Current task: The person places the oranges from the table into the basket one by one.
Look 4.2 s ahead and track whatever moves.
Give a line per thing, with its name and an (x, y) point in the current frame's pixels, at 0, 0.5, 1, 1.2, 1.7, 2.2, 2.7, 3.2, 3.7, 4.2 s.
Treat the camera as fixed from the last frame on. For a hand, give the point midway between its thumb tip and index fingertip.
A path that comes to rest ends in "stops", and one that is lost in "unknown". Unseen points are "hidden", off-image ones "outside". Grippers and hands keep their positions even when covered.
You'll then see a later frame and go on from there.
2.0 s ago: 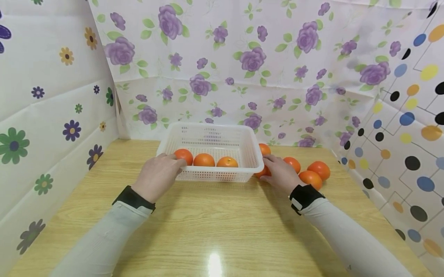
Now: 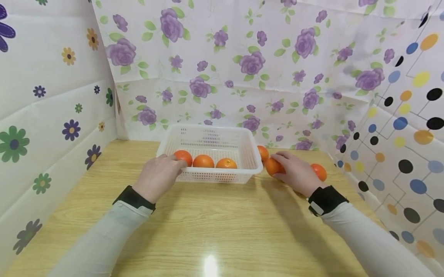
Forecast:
orange: (274, 167) (277, 155) (252, 145) (241, 144) (221, 142) (206, 142) (202, 141) (196, 141) (194, 144) (190, 147)
right hand: (268, 166) (270, 154) (246, 145) (235, 144) (214, 143) (200, 143) (197, 141) (192, 140) (189, 142) (186, 146)

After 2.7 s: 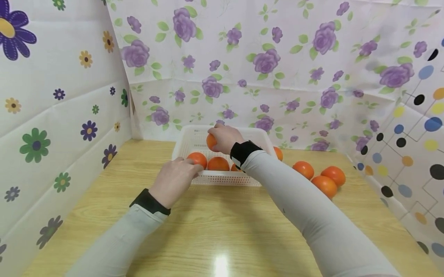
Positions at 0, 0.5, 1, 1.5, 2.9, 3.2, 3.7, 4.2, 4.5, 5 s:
orange: (214, 142) (208, 141) (206, 145) (202, 148) (206, 153) stops
right hand: (209, 142) (204, 141) (201, 143) (198, 146) (202, 146) (206, 142) (215, 139) (222, 138) (228, 137) (240, 134)

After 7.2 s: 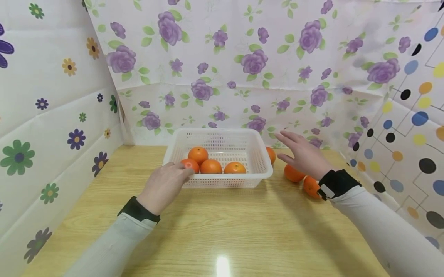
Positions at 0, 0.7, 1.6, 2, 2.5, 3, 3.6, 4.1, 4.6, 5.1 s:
right hand: (273, 146) (272, 148) (268, 149) (266, 149) (263, 151) (258, 152) (257, 152) (257, 154) stops

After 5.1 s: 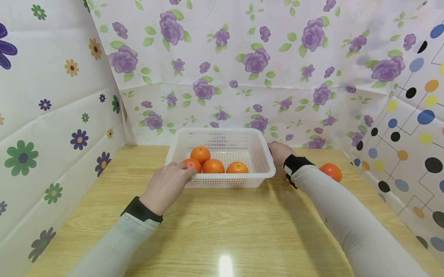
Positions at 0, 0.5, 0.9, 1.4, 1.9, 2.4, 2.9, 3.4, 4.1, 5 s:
orange: hidden (271, 152) (272, 152) (274, 151) (278, 153) (281, 155) (286, 157) (286, 156) (271, 151) (241, 149)
right hand: (260, 156) (261, 155) (263, 154) (266, 151) (272, 152) (275, 153) (279, 155) (280, 153) (264, 149) (236, 148)

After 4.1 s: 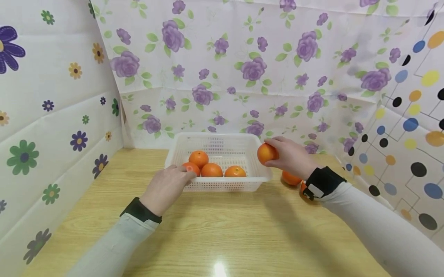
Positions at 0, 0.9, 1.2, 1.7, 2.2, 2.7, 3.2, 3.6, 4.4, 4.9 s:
orange: (268, 155) (238, 152) (234, 152) (229, 152) (226, 152) (224, 154) (222, 155) (221, 155) (222, 161) (222, 162)
right hand: (261, 153) (233, 151) (229, 150) (225, 149) (222, 150) (219, 153) (217, 152) (217, 153) (215, 157) (217, 159)

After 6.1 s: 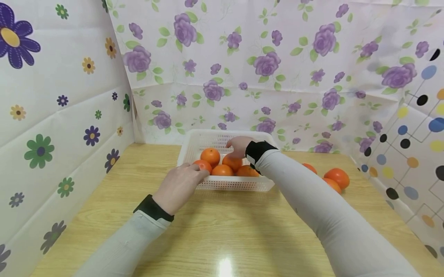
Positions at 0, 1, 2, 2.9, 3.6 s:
right hand: (225, 152) (247, 143) (254, 145) (273, 153) (287, 155)

